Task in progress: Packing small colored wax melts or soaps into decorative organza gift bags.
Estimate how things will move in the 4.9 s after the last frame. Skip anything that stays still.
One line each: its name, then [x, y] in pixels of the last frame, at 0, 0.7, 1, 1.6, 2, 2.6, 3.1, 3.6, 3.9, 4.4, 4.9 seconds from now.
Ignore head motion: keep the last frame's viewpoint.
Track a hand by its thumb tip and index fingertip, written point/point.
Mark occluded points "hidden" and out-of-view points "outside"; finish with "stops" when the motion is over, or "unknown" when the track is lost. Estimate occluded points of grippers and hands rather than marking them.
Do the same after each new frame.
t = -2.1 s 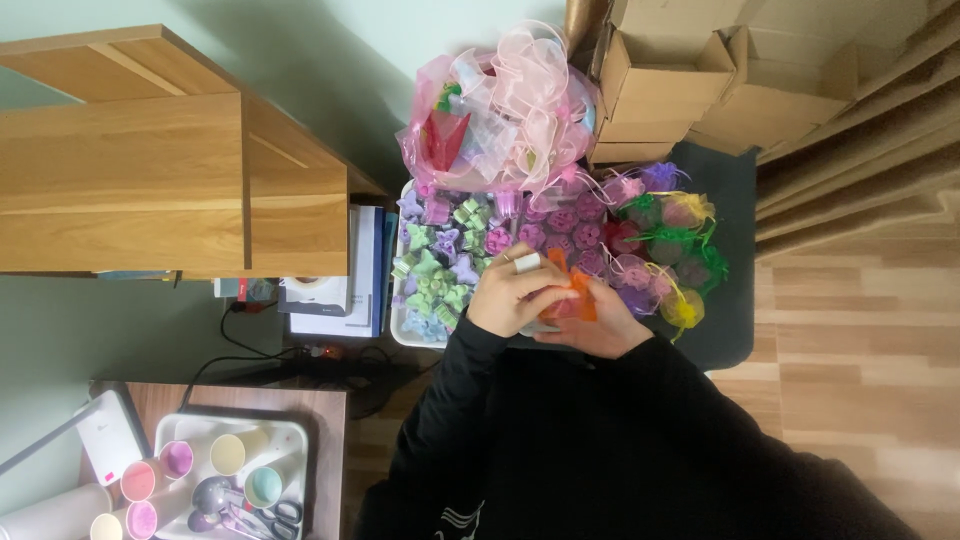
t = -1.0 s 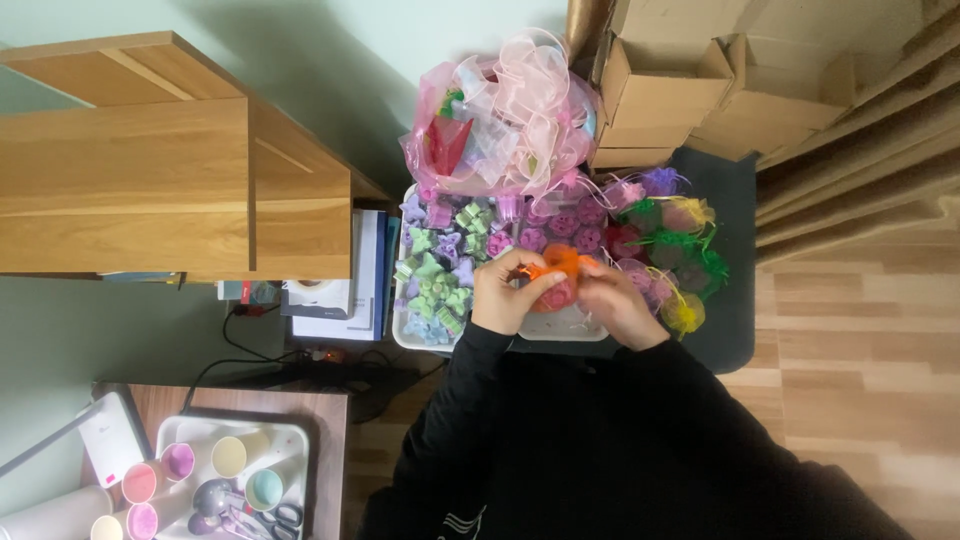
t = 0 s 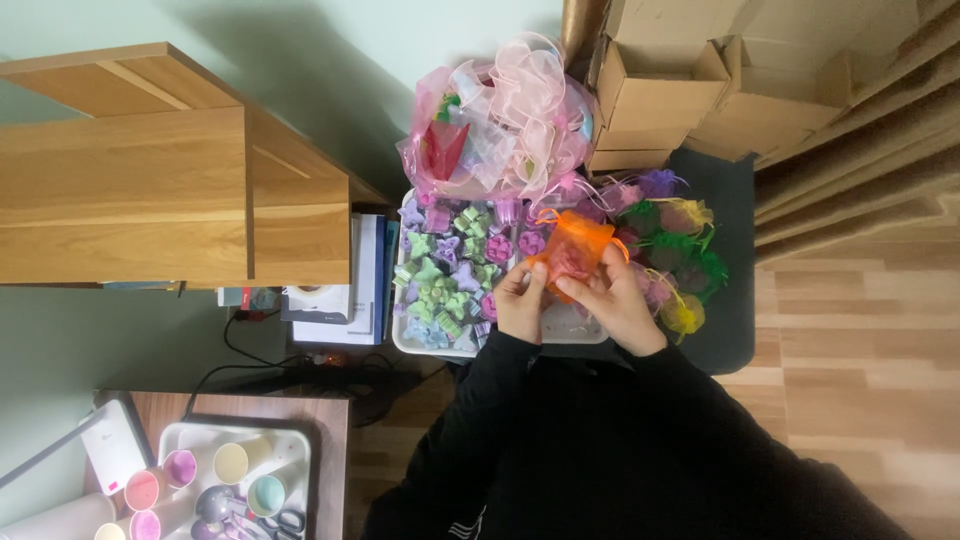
orange organza bag: [574, 251] [582, 252] [586, 252] [585, 254] [569, 252] [559, 269] [549, 278] [547, 284] [549, 303] [567, 314] [589, 304]
left hand: [540, 267]/[548, 260] [550, 271]/[552, 254] [542, 269]/[547, 267] [559, 276]/[563, 257] [560, 279]/[554, 257] [533, 271]/[542, 259] [525, 262]/[529, 256] [506, 267]/[509, 262] [526, 277]/[531, 274] [561, 286]/[564, 284] [595, 291]/[601, 288]
right hand: [564, 283]/[573, 236] [569, 275]/[577, 234] [570, 271]/[578, 240] [574, 267]/[578, 233] [604, 247]/[598, 230] [584, 268]/[578, 260] [584, 281]/[578, 263] [605, 285]/[596, 265] [592, 319]/[584, 306] [589, 342]/[584, 321] [569, 317]/[577, 296]

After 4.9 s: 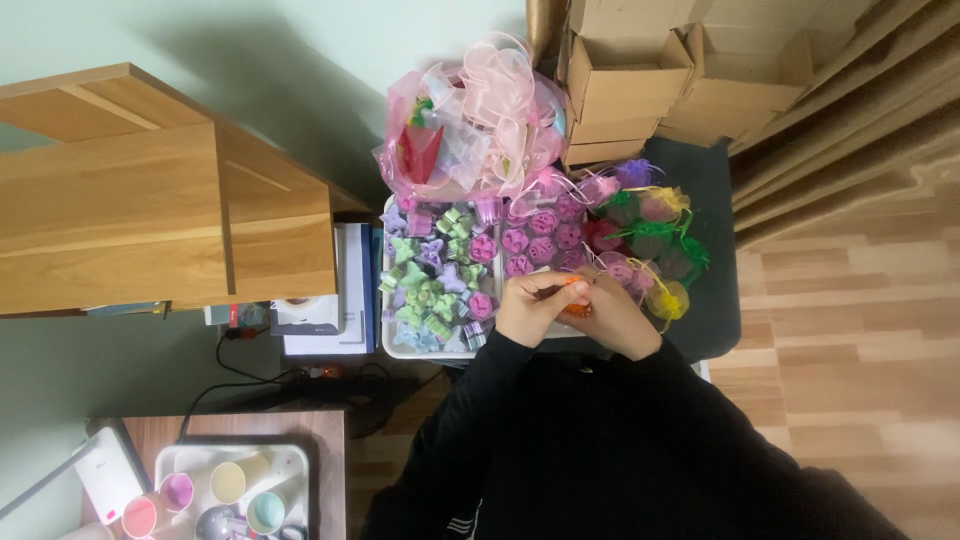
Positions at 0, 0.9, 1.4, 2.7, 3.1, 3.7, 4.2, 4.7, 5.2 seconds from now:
orange organza bag: [576, 300] [546, 309] [552, 305] hidden [562, 318] stops
red organza bag: [418, 154] [418, 154] [418, 154] [423, 150] [461, 190] [550, 246] [559, 251] [554, 269] [535, 264]
left hand: [579, 286]/[585, 283] [542, 284]/[543, 280] [508, 269]/[508, 264] [440, 206]/[434, 184] [454, 221]/[460, 209] [523, 258]/[525, 258] [531, 272]/[516, 253] [550, 277]/[550, 274] [543, 278]/[540, 277]
right hand: [556, 314]/[562, 292] [540, 315]/[545, 310] [544, 309]/[556, 298] [453, 204]/[447, 180] [515, 223]/[505, 217] [572, 283]/[563, 277] [580, 286]/[590, 253] [569, 278]/[570, 269] [559, 280]/[555, 269]

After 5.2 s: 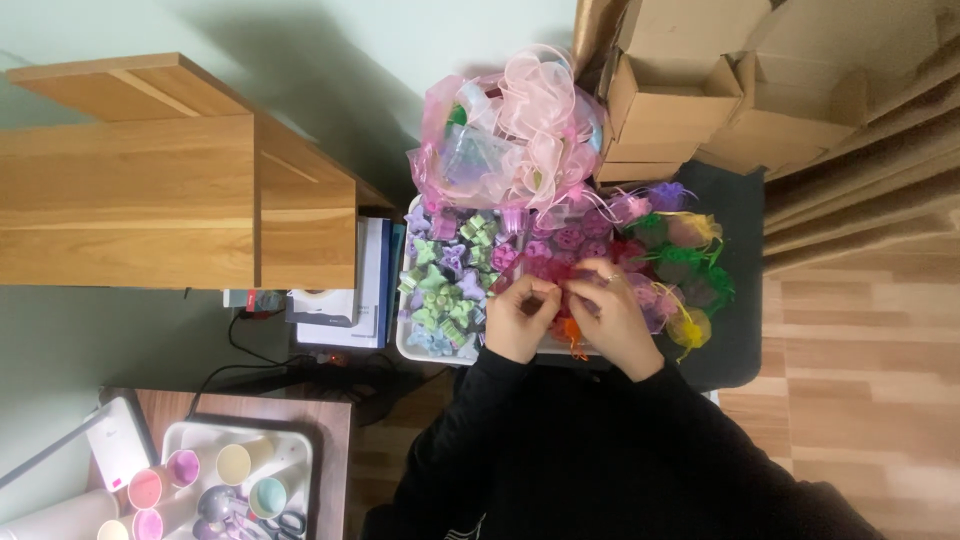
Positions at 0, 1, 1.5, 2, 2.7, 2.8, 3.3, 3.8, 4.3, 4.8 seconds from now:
red organza bag: [549, 282] [514, 300] [499, 305] [499, 304] [516, 300] [519, 301] [525, 301] [530, 302] [537, 312] [539, 317]
purple flower-shaped wax melt: hidden hidden hidden hidden [548, 275] [540, 282] [543, 294] [548, 292] stops
left hand: [554, 292]/[551, 290] [536, 316]/[516, 273] [527, 319]/[499, 279] [526, 318]/[498, 277] [538, 318]/[515, 271] [538, 320]/[517, 269] [547, 322]/[530, 270] stops
right hand: [570, 295]/[567, 284] [544, 291]/[540, 275] [537, 323]/[525, 293] [541, 307]/[533, 297] [552, 292]/[558, 254] [547, 300]/[549, 260] [543, 315]/[545, 275] [547, 313]/[546, 275] [555, 313]/[550, 275] [555, 318]/[543, 278]

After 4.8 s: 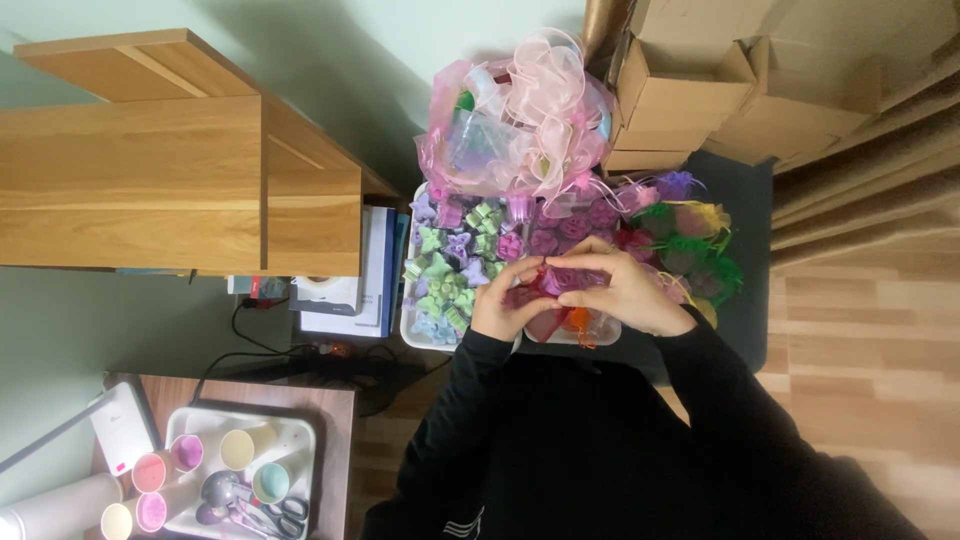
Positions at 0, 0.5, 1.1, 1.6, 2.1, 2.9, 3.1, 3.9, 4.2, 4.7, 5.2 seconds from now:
red organza bag: [545, 305] [557, 304] [560, 302] [566, 298] [564, 299] [569, 288] [561, 287] [559, 279] [567, 279] [562, 271] [564, 269]
left hand: [557, 305]/[538, 258] [563, 297]/[538, 250] [550, 281]/[541, 264] [560, 286]/[534, 249] [550, 288]/[548, 274] [554, 281]/[552, 273] [549, 277]/[544, 270] [551, 285]/[538, 270] [541, 281]/[539, 266] [523, 264]/[496, 226] [500, 256]/[428, 224]
right hand: [561, 305]/[549, 265] [563, 287]/[550, 249] [566, 283]/[563, 248] [581, 272]/[579, 263] [582, 273]/[582, 269] [588, 265]/[582, 259] [577, 273]/[576, 254] [581, 269]/[576, 253] [594, 264]/[584, 250] [600, 260]/[590, 251] [620, 253]/[614, 238]

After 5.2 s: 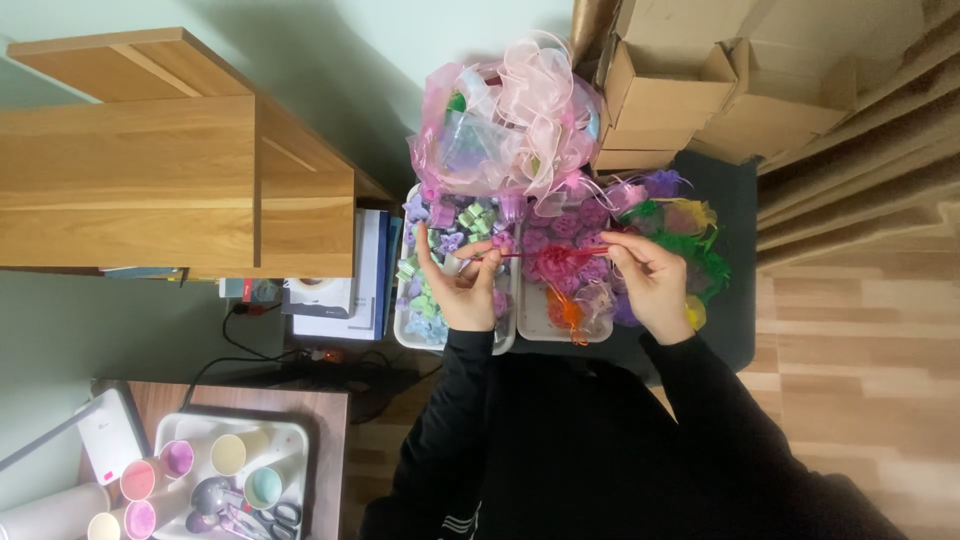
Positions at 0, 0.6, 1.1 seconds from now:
red organza bag: [558, 267] [552, 276] [546, 296]
left hand: [495, 255]/[422, 225] [540, 263]/[475, 210] [513, 265]/[473, 226]
right hand: [612, 250]/[606, 236] [550, 315]/[556, 250] [541, 313]/[536, 277]

